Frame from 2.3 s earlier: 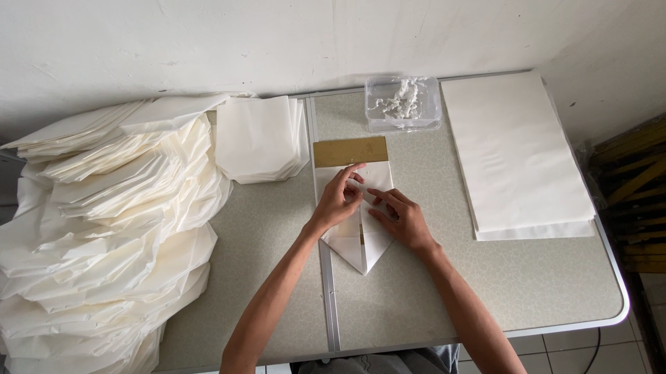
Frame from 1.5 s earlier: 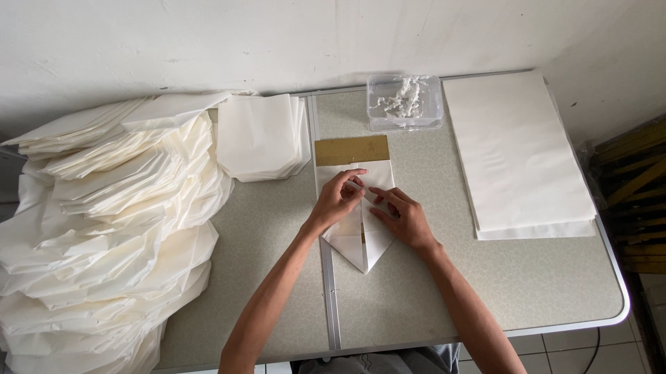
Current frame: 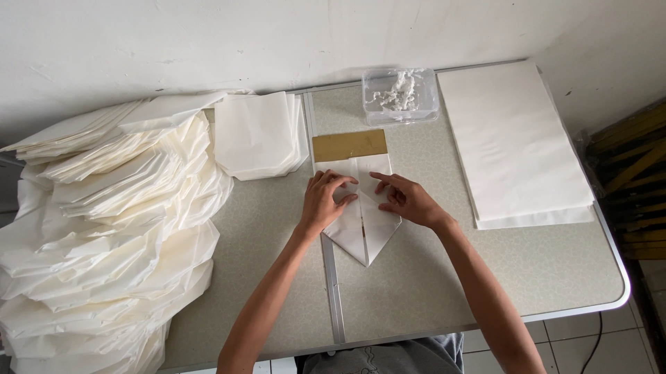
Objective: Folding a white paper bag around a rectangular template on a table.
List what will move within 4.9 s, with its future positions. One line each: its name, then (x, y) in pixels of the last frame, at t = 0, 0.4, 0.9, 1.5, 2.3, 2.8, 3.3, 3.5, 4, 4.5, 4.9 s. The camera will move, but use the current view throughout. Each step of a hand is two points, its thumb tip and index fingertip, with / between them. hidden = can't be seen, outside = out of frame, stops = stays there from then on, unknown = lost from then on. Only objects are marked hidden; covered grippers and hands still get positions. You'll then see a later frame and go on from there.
left hand: (356, 197)/(356, 181) (337, 229)/(343, 215) (343, 223)/(339, 201) (334, 233)/(333, 201) (355, 207)/(342, 169) (360, 211)/(339, 162) (359, 194)/(342, 167) (356, 197)/(343, 168) (353, 206)/(347, 181) stops
right hand: (383, 209)/(372, 176) (385, 222)/(375, 186) (404, 218)/(386, 191) (386, 227)/(384, 184) (364, 207)/(373, 163) (358, 209)/(370, 160) (363, 202)/(377, 161) (362, 201)/(377, 163) (378, 142)/(391, 104) (393, 125)/(401, 100) (392, 123)/(402, 94)

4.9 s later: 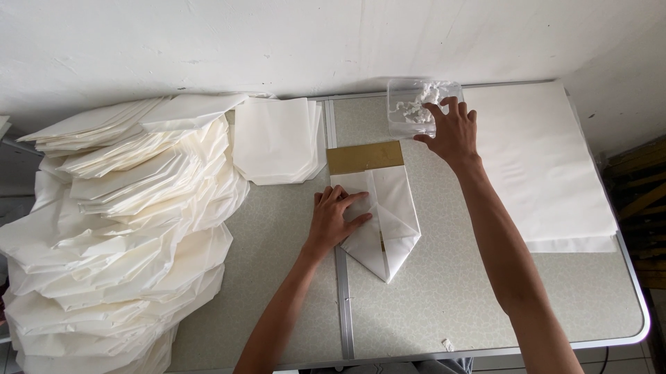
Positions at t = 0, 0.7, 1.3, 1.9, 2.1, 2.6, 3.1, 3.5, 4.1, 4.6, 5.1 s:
left hand: (370, 215)/(366, 195) (364, 205)/(367, 197) (364, 219)/(359, 221) (367, 211)/(369, 210) (370, 206)/(369, 207) (366, 212)/(368, 205) (366, 217)/(368, 203) (372, 204)/(370, 204) (372, 199)/(375, 196) (368, 213)/(369, 199) (364, 218)/(367, 198)
right hand: (415, 137)/(427, 108) (385, 214)/(383, 180) (396, 219)/(398, 180) (389, 217)/(390, 187) (385, 216)/(386, 189) (387, 214)/(390, 185) (387, 221)/(387, 185) (385, 219)/(389, 184) (386, 218)/(388, 185) (386, 216)/(389, 184) (387, 213)/(394, 182)

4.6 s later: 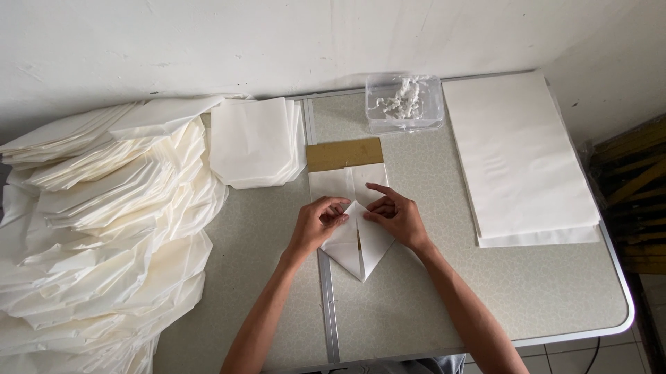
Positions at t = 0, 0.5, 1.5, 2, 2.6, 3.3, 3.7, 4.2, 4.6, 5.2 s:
left hand: (347, 216)/(348, 201) (342, 221)/(345, 201) (336, 220)/(329, 198) (340, 220)/(332, 195) (340, 222)/(334, 197) (318, 236)/(330, 204) (341, 227)/(335, 202) (349, 214)/(335, 196) (351, 214)/(351, 197) (345, 217)/(343, 187)
right hand: (365, 218)/(368, 185) (366, 214)/(372, 183) (317, 239)/(305, 200) (363, 228)/(368, 176) (395, 238)/(383, 199) (389, 238)/(382, 200) (380, 238)/(378, 200) (358, 215)/(366, 171) (368, 215)/(370, 177) (373, 213)/(370, 176)

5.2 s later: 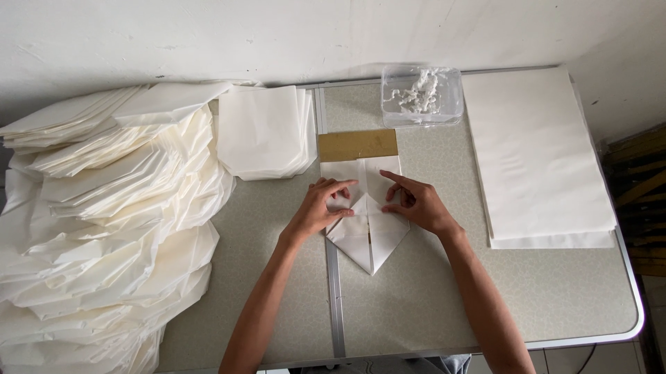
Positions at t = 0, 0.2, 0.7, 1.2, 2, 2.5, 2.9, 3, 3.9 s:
left hand: (356, 214)/(355, 183) (363, 214)/(361, 179) (366, 207)/(366, 191) (366, 208)/(371, 196) (377, 218)/(363, 178) stops
right hand: (385, 211)/(383, 173) (373, 212)/(380, 170) (393, 205)/(379, 202) (393, 206)/(376, 205) (376, 211)/(386, 167) (399, 245)/(397, 187) (370, 251)/(385, 190) (370, 260)/(384, 196) (373, 267)/(389, 193)

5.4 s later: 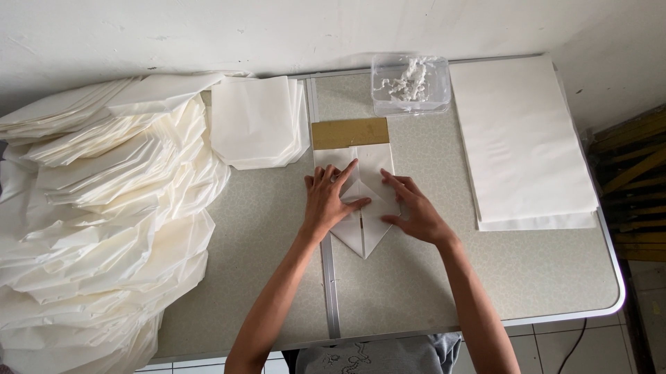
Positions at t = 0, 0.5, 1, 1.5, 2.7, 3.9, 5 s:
left hand: (370, 203)/(355, 162) (370, 203)/(354, 162) (367, 203)/(358, 164) (369, 204)/(356, 162) (357, 200)/(356, 165) (362, 187)/(356, 162) (356, 183)/(359, 181)
right hand: (383, 222)/(385, 173) (361, 256)/(370, 183) (333, 232)/(345, 172) (343, 229)/(365, 163) (333, 251)/(339, 177) (369, 214)/(369, 188) (368, 207)/(367, 185)

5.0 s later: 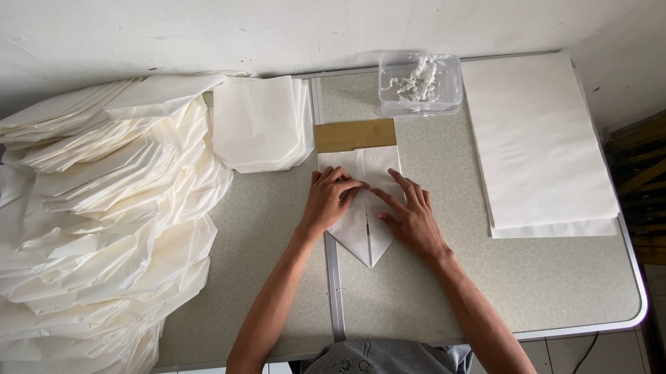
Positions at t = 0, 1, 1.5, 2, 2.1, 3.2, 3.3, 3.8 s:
left hand: (361, 188)/(365, 186) (367, 222)/(366, 193) (367, 222)/(367, 189) (368, 222)/(366, 190) (367, 221)/(368, 189) (349, 211)/(349, 208) (348, 207)/(350, 203) (349, 220)/(351, 205)
right hand: (374, 213)/(373, 191) (361, 225)/(358, 195) (378, 210)/(369, 189) (376, 219)/(370, 196) (363, 225)/(357, 201) (383, 209)/(381, 177) (383, 208)/(381, 175) (387, 214)/(382, 180)

